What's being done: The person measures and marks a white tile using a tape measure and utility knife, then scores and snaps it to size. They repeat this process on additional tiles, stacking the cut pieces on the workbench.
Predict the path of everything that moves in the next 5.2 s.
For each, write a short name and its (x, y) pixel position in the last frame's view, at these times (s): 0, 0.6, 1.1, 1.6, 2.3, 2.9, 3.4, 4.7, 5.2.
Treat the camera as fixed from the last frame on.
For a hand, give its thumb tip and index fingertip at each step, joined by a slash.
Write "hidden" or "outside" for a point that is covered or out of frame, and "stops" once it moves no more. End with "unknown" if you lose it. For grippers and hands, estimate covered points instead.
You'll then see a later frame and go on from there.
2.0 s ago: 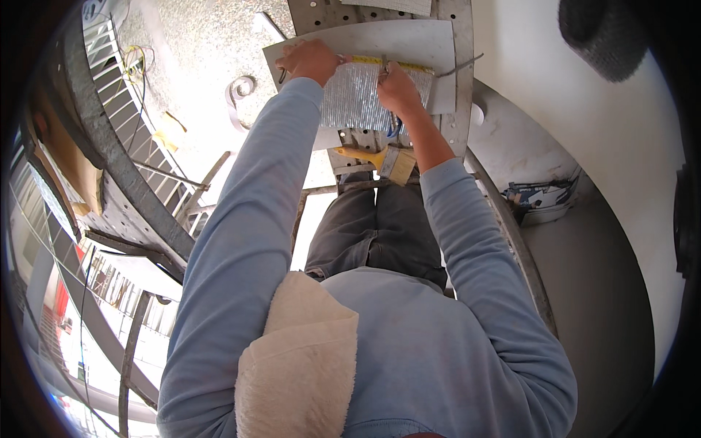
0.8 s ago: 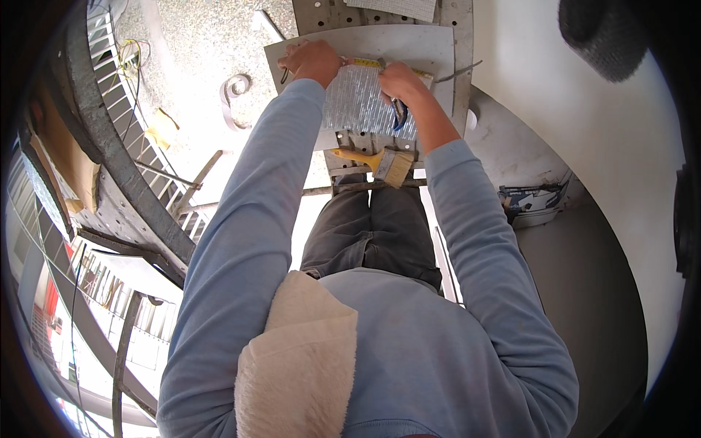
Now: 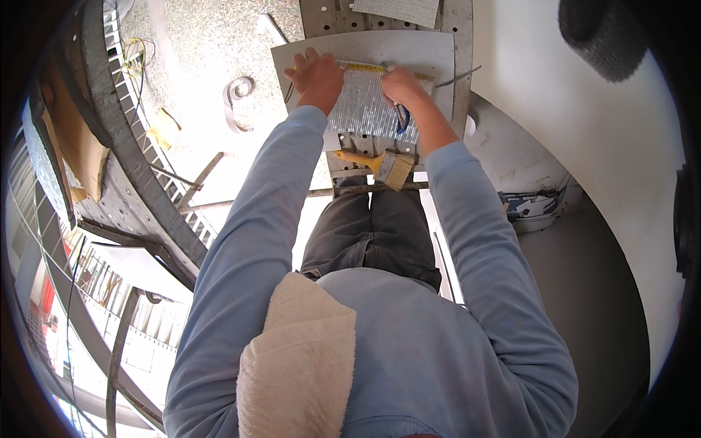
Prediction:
yellow tape measure: (320, 66) (316, 64) (345, 67) (345, 67) (339, 68) (334, 68) (333, 70) (325, 116) (339, 76)
blue-handled utility knife: (399, 106) (421, 105) (420, 100) (430, 102) (379, 111) (380, 111) (377, 110) (426, 112) (425, 92)
left hand: (344, 67)/(326, 64) (340, 66)/(323, 62) (367, 70)/(349, 65) (367, 68)/(349, 65) unknown
right hand: (382, 97)/(384, 93) (423, 85)/(423, 86) (420, 85)/(423, 87) (433, 86)/(436, 89) (373, 87)/(374, 90) (374, 104)/(376, 102) (367, 100)/(366, 98) (425, 81)/(445, 87) (414, 72)/(416, 72)

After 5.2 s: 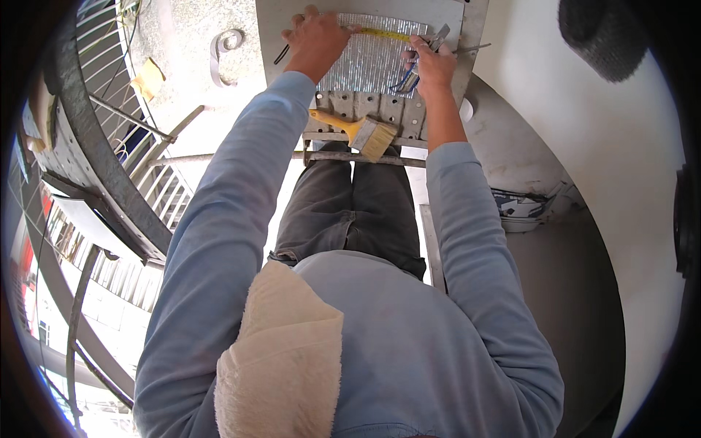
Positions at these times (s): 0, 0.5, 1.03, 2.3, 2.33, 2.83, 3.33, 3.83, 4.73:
blue-handled utility knife: (422, 59) (417, 58) (418, 53) (414, 41) stops
right hand: (413, 36)/(416, 37) (411, 36)/(413, 38) (408, 32)/(408, 37) (402, 24)/(410, 33) (402, 24)/(410, 33) stops

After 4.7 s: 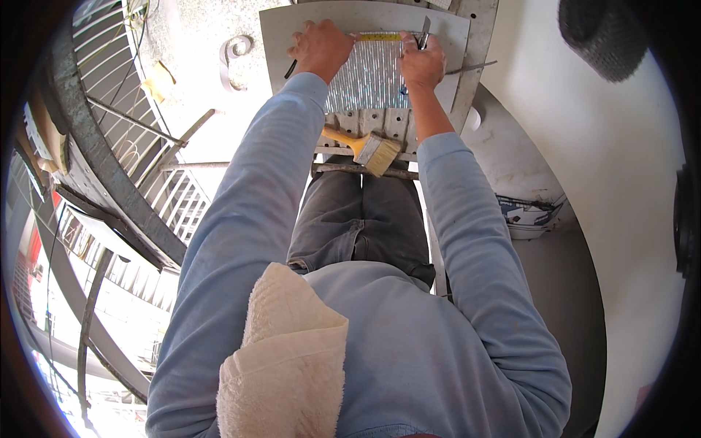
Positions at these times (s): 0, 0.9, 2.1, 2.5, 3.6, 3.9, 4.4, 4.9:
yellow tape measure: (331, 39) (332, 39) (334, 39) (333, 38) (335, 33) (334, 32) (286, 54) (286, 54)
blue-handled utility knife: (418, 53) (435, 84) (422, 81) (421, 99) (402, 61) (397, 57) (401, 53) (407, 49)
left hand: (357, 37)/(327, 32) (357, 36)/(329, 31) (357, 35)/(331, 30) (357, 37)/(332, 30) (358, 36)/(335, 21) (359, 37)/(334, 21) (326, 46)/(303, 44) (315, 48)/(302, 48)
right hand: (403, 35)/(414, 45) (430, 62)/(446, 59) (414, 73)/(425, 59) (411, 85)/(422, 79) (380, 45)/(416, 59) (371, 41)/(411, 59) (373, 41)/(414, 50) (378, 43)/(423, 47)

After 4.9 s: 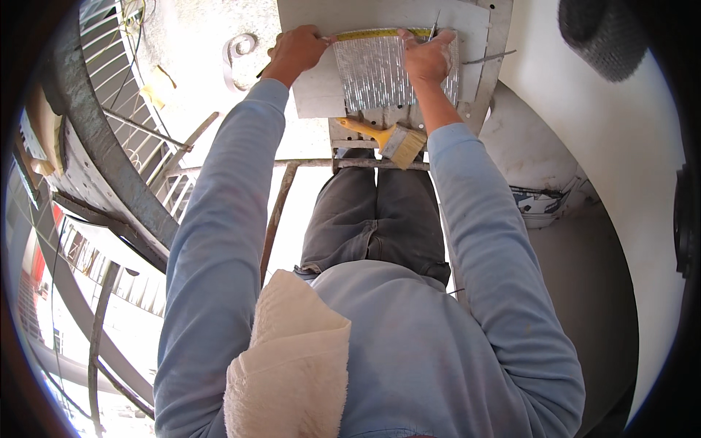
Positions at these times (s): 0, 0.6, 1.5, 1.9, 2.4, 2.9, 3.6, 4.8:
yellow tape measure: (302, 45) (308, 46) (307, 46) (308, 46) (306, 47) (310, 52) (313, 54) (341, 14)
blue-handled utility knife: (428, 39) (432, 42) (427, 54) (353, 70) (354, 71) (356, 73) (363, 81) (437, 182)
left hand: (334, 38)/(318, 39) (336, 39)/(330, 38) (342, 42)/(333, 45) (341, 43)/(332, 45) (342, 44)/(333, 45) (346, 48)/(337, 50) (348, 47)/(338, 50) outside/(335, 7)
right hand: (399, 33)/(442, 37) (401, 33)/(443, 38) (406, 47)/(432, 44) (350, 66)/(362, 57) (353, 68)/(362, 57) (352, 69)/(364, 58) (356, 82)/(363, 84) (430, 171)/(431, 176)

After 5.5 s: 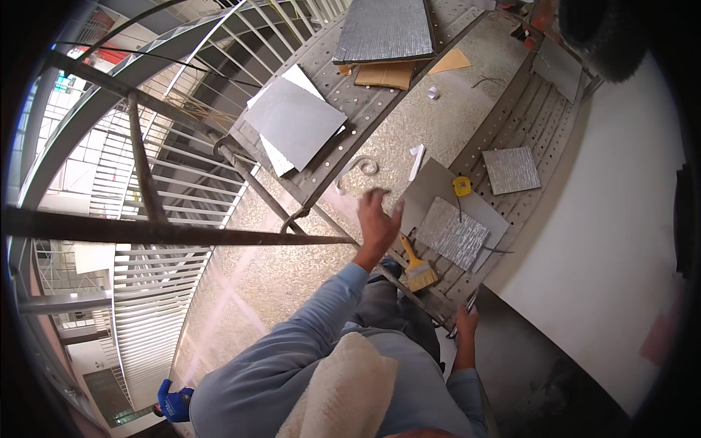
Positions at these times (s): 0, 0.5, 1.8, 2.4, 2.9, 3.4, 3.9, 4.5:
yellow tape measure: (461, 186) (461, 186) (461, 186) (467, 173) (475, 159) stops
blue-handled utility knife: (466, 310) (457, 311) (487, 335) (438, 348) (426, 356) (439, 351) (436, 355) (442, 328)
silver foil insulation sheet: (452, 233) (452, 233) (452, 233) (452, 233) (459, 230) (462, 213) (467, 213) (476, 210)
pale gray rectangular tile: (294, 120) (292, 112) (513, 276) (460, 299) (445, 307) (452, 298) (448, 304) (451, 274)
left hand: (397, 202)/(381, 187) (318, 131)/(275, 129) (453, 277)/(475, 248) (464, 184)/(466, 165) (435, 259)/(463, 228) (459, 230)/(473, 205) (460, 226)/(479, 205) (471, 210)/(471, 191)
right hand: (459, 303)/(460, 304) (460, 292)/(462, 293) (499, 321)/(501, 316) (450, 337)/(452, 335) (437, 345)/(440, 344) (445, 340)/(450, 337) (442, 343)/(446, 342) (445, 317)/(452, 315)

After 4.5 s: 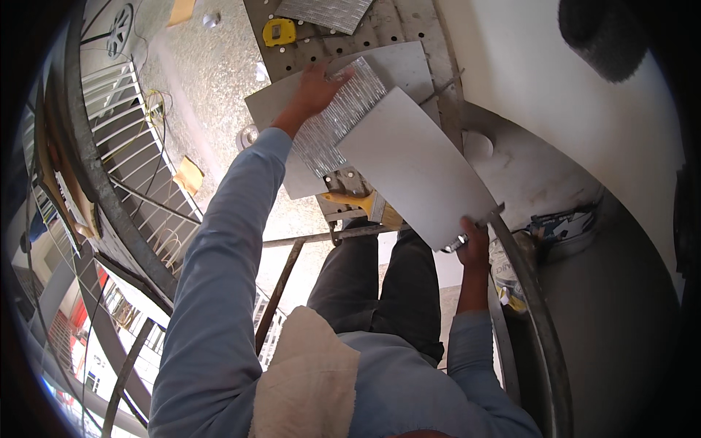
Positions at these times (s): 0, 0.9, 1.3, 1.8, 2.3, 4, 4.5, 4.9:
blue-handled utility knife: (467, 234) (397, 191) (393, 192) (397, 187) (405, 182) (415, 174) stops
pale gray rectangular tile: (418, 168) (361, 128) stops
left hand: (354, 80)/(330, 57) (349, 80)/(337, 47) (351, 83)/(339, 48) (376, 129)/(355, 75) (377, 130)/(352, 74) (346, 159)/(353, 89) (327, 161)/(357, 95) (327, 162)/(358, 96)
right hand: (459, 221)/(465, 204) (392, 174)/(397, 166) (389, 171)/(389, 171) (397, 168)/(395, 172) (399, 166)/(396, 173) (407, 163)/(405, 167) stops

